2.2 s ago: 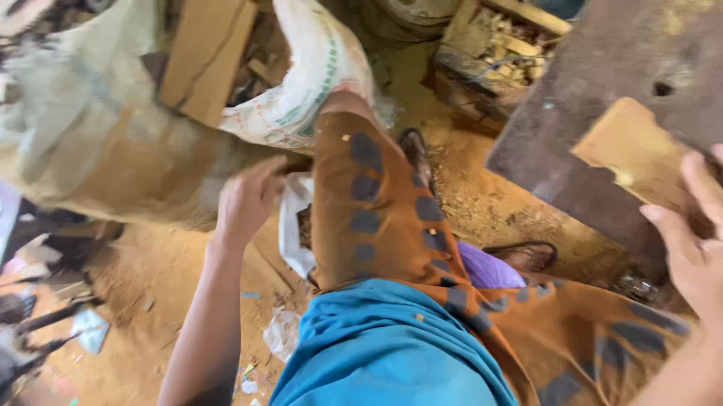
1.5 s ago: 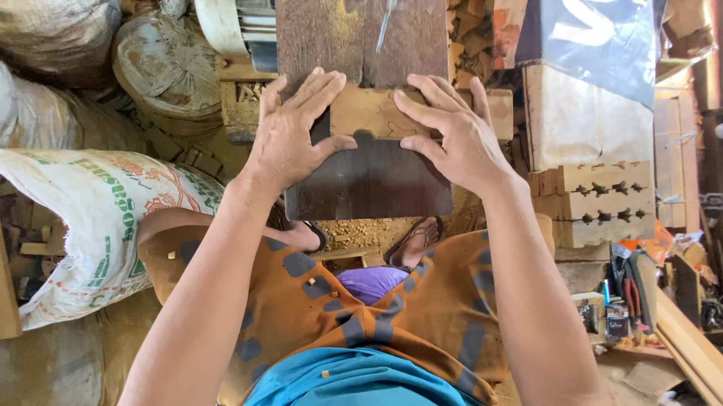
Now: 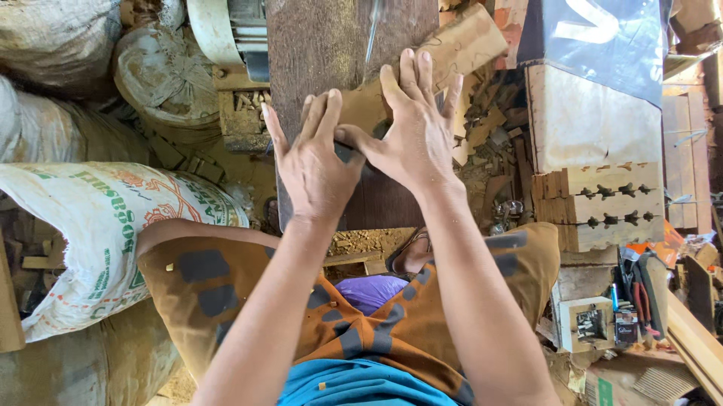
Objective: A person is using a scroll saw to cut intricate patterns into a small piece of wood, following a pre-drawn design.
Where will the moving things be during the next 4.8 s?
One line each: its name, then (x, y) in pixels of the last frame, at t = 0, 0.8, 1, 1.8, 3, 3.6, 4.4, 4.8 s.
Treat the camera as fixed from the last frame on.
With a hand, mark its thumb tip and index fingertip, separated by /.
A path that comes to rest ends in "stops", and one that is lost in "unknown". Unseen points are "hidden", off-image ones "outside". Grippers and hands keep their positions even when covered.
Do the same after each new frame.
wooden block with drawn pattern: (412, 81) (397, 47) (393, 40) (377, 32) (311, 51) (308, 48) (308, 129) (310, 114)
left hand: (356, 140)/(338, 93) (343, 100)/(338, 86) (338, 57)/(320, 29) (361, 66)/outside (350, 87)/(333, 29) (320, 97)/(317, 14) (289, 159)/(249, 89) (287, 145)/(249, 80)
right hand: (342, 130)/(386, 67) (371, 141)/(367, 55) (379, 142)/(360, 54) (348, 119)/(401, 71) (382, 113)/(358, 37) (384, 101)/(362, 28) (369, 157)/(381, 112) (370, 143)/(379, 95)

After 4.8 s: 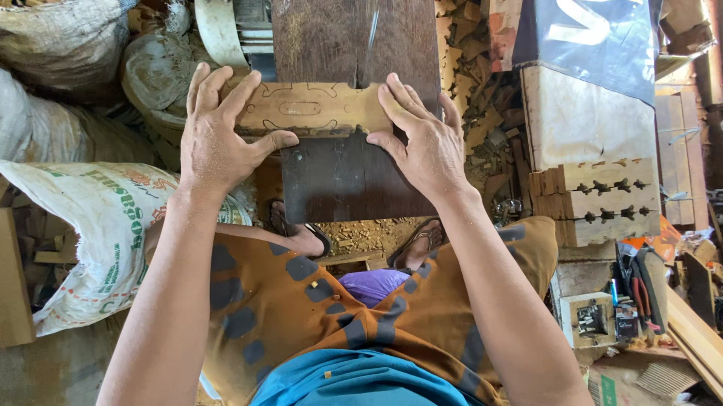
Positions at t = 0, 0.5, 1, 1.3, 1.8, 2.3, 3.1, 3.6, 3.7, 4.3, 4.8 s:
wooden block with drawn pattern: (314, 108) (315, 105) (328, 137) (345, 149) (375, 149) (401, 137) (416, 102) (417, 85) (419, 83) (421, 156) (367, 131)
left hand: (292, 138)/(256, 76) (292, 139)/(253, 78) (254, 218)/(275, 155) (308, 229)/(304, 174) (380, 242)/(359, 199) (407, 202)/(400, 183) (344, 66)/(341, 77) (341, 71)/(332, 83) (341, 70)/(332, 83) (299, 157)/(279, 130) (353, 159)/(315, 102)
right hand: (371, 136)/(379, 90) (373, 128)/(379, 80) (423, 105)/(374, 67) (415, 97)/(368, 62) (348, 134)/(359, 53) (368, 148)/(347, 52) (393, 122)/(418, 79) (405, 108)/(410, 60) (406, 107)/(410, 58) (413, 183)/(418, 138) (380, 161)/(402, 99)

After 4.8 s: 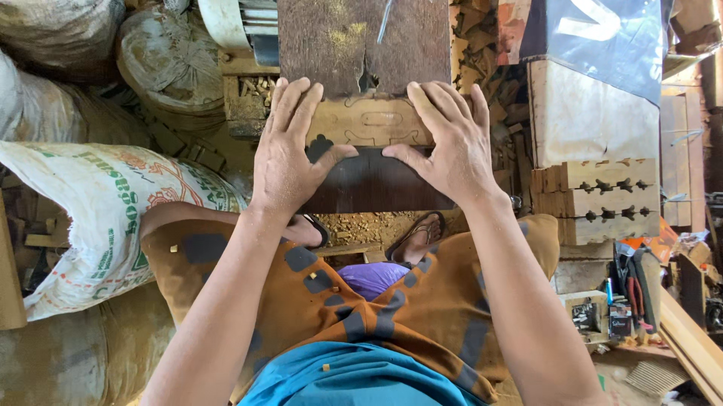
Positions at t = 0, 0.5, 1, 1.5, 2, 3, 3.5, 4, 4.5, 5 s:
wooden block with drawn pattern: (373, 121) (376, 103) (370, 99) (370, 97) (377, 96) (390, 70) (391, 64) (390, 58) (396, 55) (397, 59)
left hand: (357, 149)/(320, 88) (352, 129)/(316, 69) (354, 126)/(317, 67) (350, 123)/(319, 63) (346, 139)/(319, 76) (376, 161)/(367, 129) (405, 154)/(388, 127) (400, 148)/(386, 119) (387, 146)/(380, 119) (365, 140)/(364, 115)
right hand: (385, 153)/(411, 88) (384, 131)/(409, 67) (384, 129)/(409, 64) (383, 124)/(410, 62) (394, 119)/(405, 48) (385, 35)/(357, 13) (365, 37)/(339, 18) (367, 29)/(340, 8) (371, 29)/outside (387, 26)/outside

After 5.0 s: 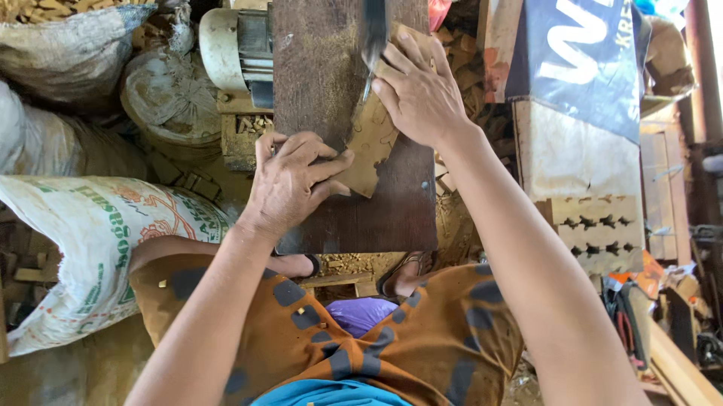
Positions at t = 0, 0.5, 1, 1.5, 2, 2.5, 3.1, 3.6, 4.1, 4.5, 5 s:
wooden block with drawn pattern: (384, 111) (382, 113) (381, 108) (374, 96) (360, 87) (359, 84) (340, 99) (333, 108) (328, 120) (332, 117) (329, 114)
left hand: (353, 184)/(352, 160) (332, 176)/(342, 152) (344, 177)/(347, 149) (374, 179)/(362, 150) (384, 172)/(370, 149) (299, 90)/(327, 62) (298, 102)/(297, 92) (295, 141)/(286, 123) (315, 167)/(294, 158) (322, 177)/(302, 165) (308, 162)/(292, 150)
right hand: (376, 80)/(362, 55) (385, 84)/(380, 55) (383, 76)/(373, 45) (361, 66)/(340, 36) (386, 138)/(383, 123) (357, 171)/(379, 133) (391, 152)/(381, 111) (405, 125)/(373, 92) (408, 106)/(362, 86) (406, 102)/(354, 82) (392, 109)/(359, 88)

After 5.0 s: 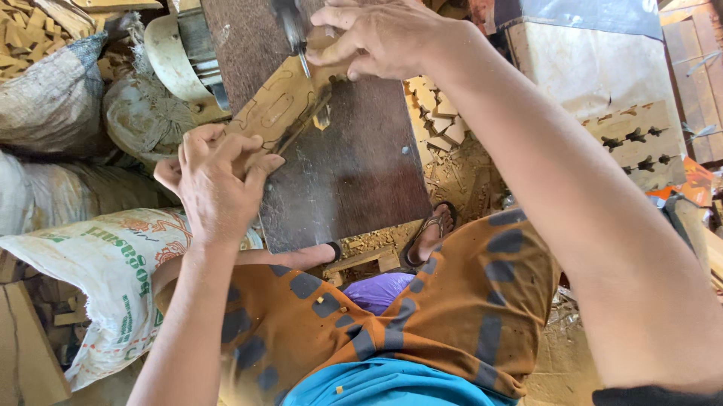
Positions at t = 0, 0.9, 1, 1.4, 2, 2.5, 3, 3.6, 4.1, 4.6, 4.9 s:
wooden block with drawn pattern: (285, 99) (296, 67) (296, 65) (296, 60) (325, 16) (446, 172) (354, 212) (332, 172) (328, 167) (320, 154) (317, 146)
small wood offcut: hidden hidden hidden hidden (299, 61) (299, 37) (307, 29) hidden hidden hidden hidden
left hand: (278, 155)/(259, 148) (293, 80)/(258, 55) (293, 80)/(259, 55) (296, 75)/(259, 51) (277, 85)/(301, 72) (278, 100)/(269, 86) (313, 41)/(308, 35) (193, 381)/(193, 360) (235, 282)/(220, 267) (316, 222)/(292, 195) (314, 215)/(291, 190)
right hand: (350, 75)/(310, 62) (356, 124)/(353, 76) (355, 123)/(353, 78) (357, 119)/(353, 73) (355, 82)/(374, 26) (486, 242)/(508, 183) (428, 253)/(426, 198) (398, 194)/(395, 164) (397, 151)/(373, 130) (398, 104)/(355, 86) (394, 97)/(352, 82)

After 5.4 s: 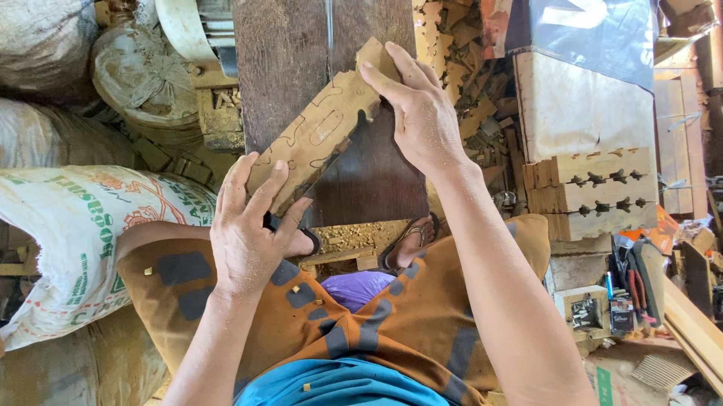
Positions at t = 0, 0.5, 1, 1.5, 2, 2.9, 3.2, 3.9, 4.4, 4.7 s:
wooden block with drawn pattern: (323, 124) (321, 128) (320, 123) (320, 120) (311, 110) (294, 74) (290, 74) (298, 106) (312, 120) (319, 121)
left hand: (303, 198)/(284, 167) (299, 198)/(281, 165) (297, 194)/(280, 161) (297, 192)/(281, 160) (256, 166)/(254, 123) (249, 36)/(256, 26) (239, 50)/(247, 39) (230, 146)/(235, 114) (256, 196)/(255, 173) (292, 216)/(288, 191)
right hand: (400, 92)/(364, 67) (399, 90)/(361, 64) (397, 90)/(360, 61) (393, 87)/(360, 62) (383, 122)/(364, 81) (321, 143)/(347, 109) (334, 144)/(352, 109) (378, 113)/(356, 75) (381, 81)/(344, 51) (372, 68)/(336, 42)

